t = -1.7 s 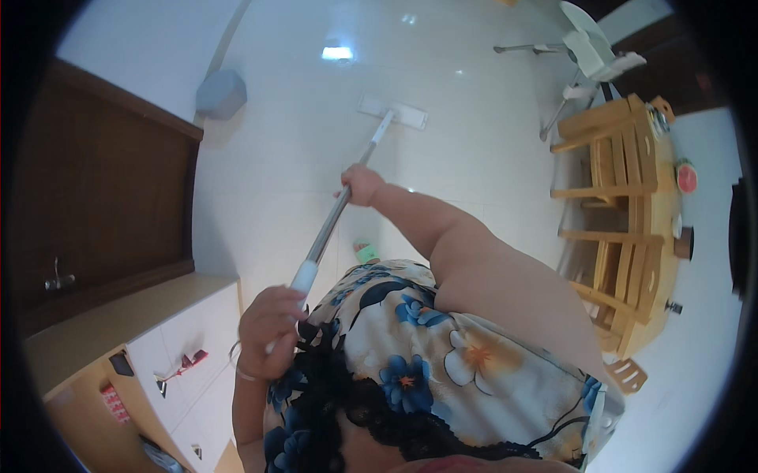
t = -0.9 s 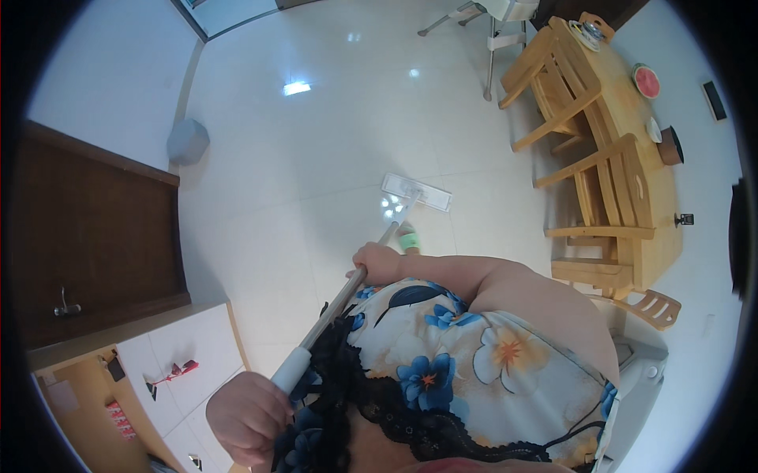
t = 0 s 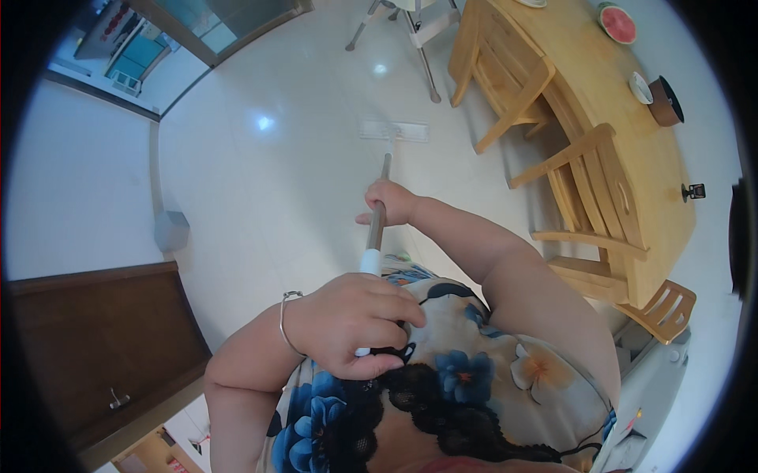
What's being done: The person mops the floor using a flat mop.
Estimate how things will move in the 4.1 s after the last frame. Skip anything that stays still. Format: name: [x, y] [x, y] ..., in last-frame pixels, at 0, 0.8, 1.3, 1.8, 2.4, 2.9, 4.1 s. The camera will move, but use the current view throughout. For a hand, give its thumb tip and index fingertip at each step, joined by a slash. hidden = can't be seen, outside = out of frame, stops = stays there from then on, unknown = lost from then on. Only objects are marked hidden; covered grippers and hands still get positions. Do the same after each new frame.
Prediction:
flat mop with silver handle and white head: [383, 177] [342, 91] [354, 28] [380, 2] [334, 46] [302, 165] [260, 118]
left hand: [399, 357]/[390, 345] [285, 205]/[267, 180] [319, 52]/[311, 47] [376, 14]/[370, 14] [295, 65]/[303, 87] [284, 402]/[304, 387] [280, 149]/[288, 154]
right hand: [360, 225]/[382, 211] [329, 150]/[351, 145] [341, 78]/[356, 78] [381, 42]/[384, 37] [344, 99]/[339, 101] [339, 239]/[338, 237] [296, 164]/[291, 159]

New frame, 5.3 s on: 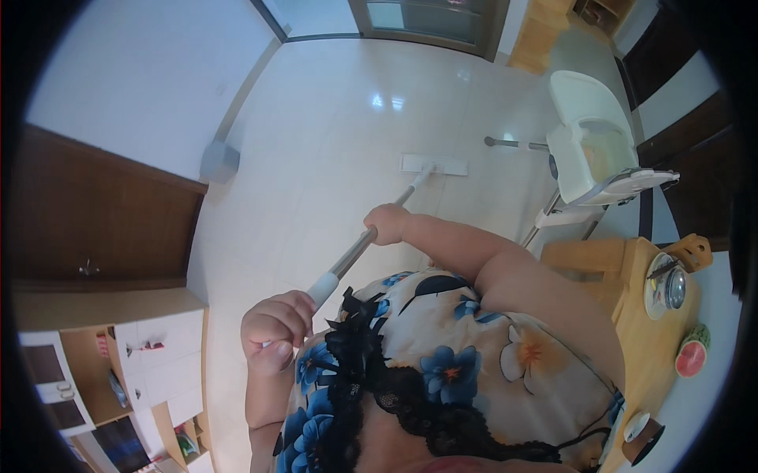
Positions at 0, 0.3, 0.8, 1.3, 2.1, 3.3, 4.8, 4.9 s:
flat mop with silver handle and white head: [397, 203] [416, 140] [418, 69] [453, 28] [479, 15] [471, 18] [323, 78] [301, 93]
left hand: [291, 347]/[287, 351] [337, 231]/[329, 245] [353, 84]/[342, 89] [419, 21]/[409, 23] outside outside [218, 77]/[208, 101] [192, 85]/[180, 117]
right hand: [372, 237]/[375, 233] [393, 186]/[395, 184] [400, 115]/[409, 116] [430, 67]/[438, 69] [455, 47]/[461, 49] [439, 55]/[447, 62] [339, 144]/[337, 145] [320, 163]/[318, 163]

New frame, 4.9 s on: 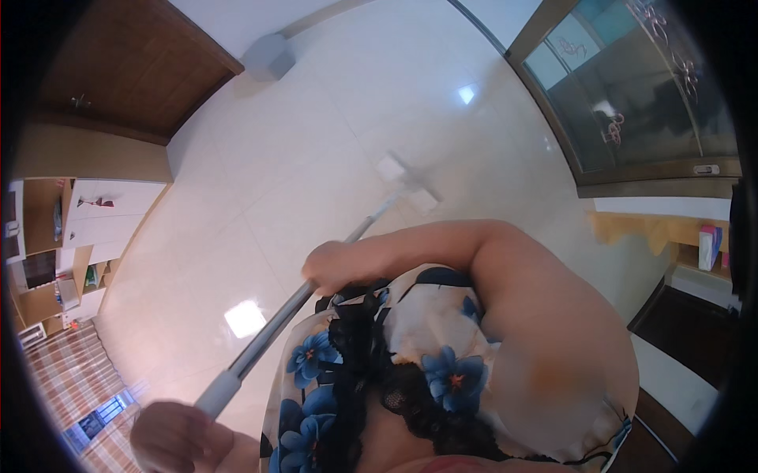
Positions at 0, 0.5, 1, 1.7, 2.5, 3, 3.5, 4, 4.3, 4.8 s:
flat mop with silver handle and white head: [353, 238] [318, 182] [363, 65] [251, 230] [277, 113] [411, 25] [409, 89] [332, 158] [362, 111] [476, 53]
left hand: outside/[194, 468] [193, 414]/[191, 401] [335, 158]/[333, 155] [218, 406]/[198, 394] [167, 241]/[156, 227] [334, 41]/[325, 39] [284, 148]/[279, 128] [177, 307]/[166, 283] [226, 226]/[214, 200] [426, 94]/[418, 75]
right hand: [322, 291]/[322, 282] [305, 242]/[308, 237] [363, 116]/[369, 110] [273, 278]/[276, 272] [259, 166]/[263, 163] [386, 57]/[390, 55] [373, 132]/[376, 128] [289, 220]/[301, 212] [323, 162]/[332, 158] [442, 87]/[446, 82]

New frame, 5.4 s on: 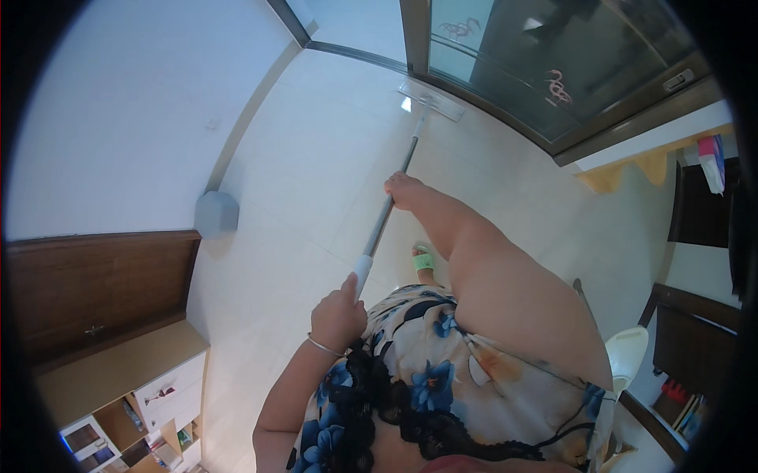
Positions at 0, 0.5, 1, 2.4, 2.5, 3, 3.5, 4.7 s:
flat mop with silver handle and white head: [403, 169] [411, 259] [376, 321] [528, 226] [513, 219] [424, 176] [441, 159] [385, 154]
left hand: [360, 305]/[348, 276] [339, 397]/[334, 374] outside/[277, 462] [422, 244]/[425, 229] [383, 243]/[385, 227] [217, 313]/[213, 286] [360, 291]/[334, 257] [203, 433]/[166, 402]
right hand: [393, 202]/[391, 194] [387, 293]/[388, 279] [343, 371]/[348, 356] [484, 231]/[488, 231] [462, 229]/[466, 227] [344, 197]/[348, 195] [370, 175]/[379, 176] [337, 204]/[355, 206]

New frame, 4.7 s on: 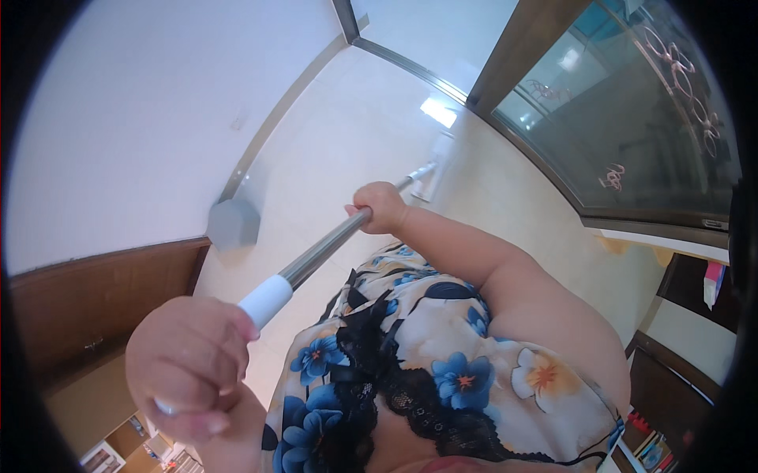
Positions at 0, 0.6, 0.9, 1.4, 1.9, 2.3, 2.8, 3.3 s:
flat mop with silver handle and white head: [397, 187] [317, 121] [314, 99] [385, 108] [436, 141] [490, 194] [532, 234] [588, 252]
left hand: [221, 418]/[194, 395] [370, 308]/[350, 305] [373, 273]/[360, 267] [359, 381]/[350, 360] [309, 355]/[313, 334] [297, 320]/[306, 299] [356, 235]/[364, 207] [505, 170]/[515, 184]
right hand: [346, 205]/[362, 210] [309, 163]/[318, 160] [313, 146]/[323, 143] [355, 149]/[365, 155] [401, 162]/[411, 171] [431, 189]/[439, 200] [485, 205]/[487, 217] [541, 199]/[547, 208]

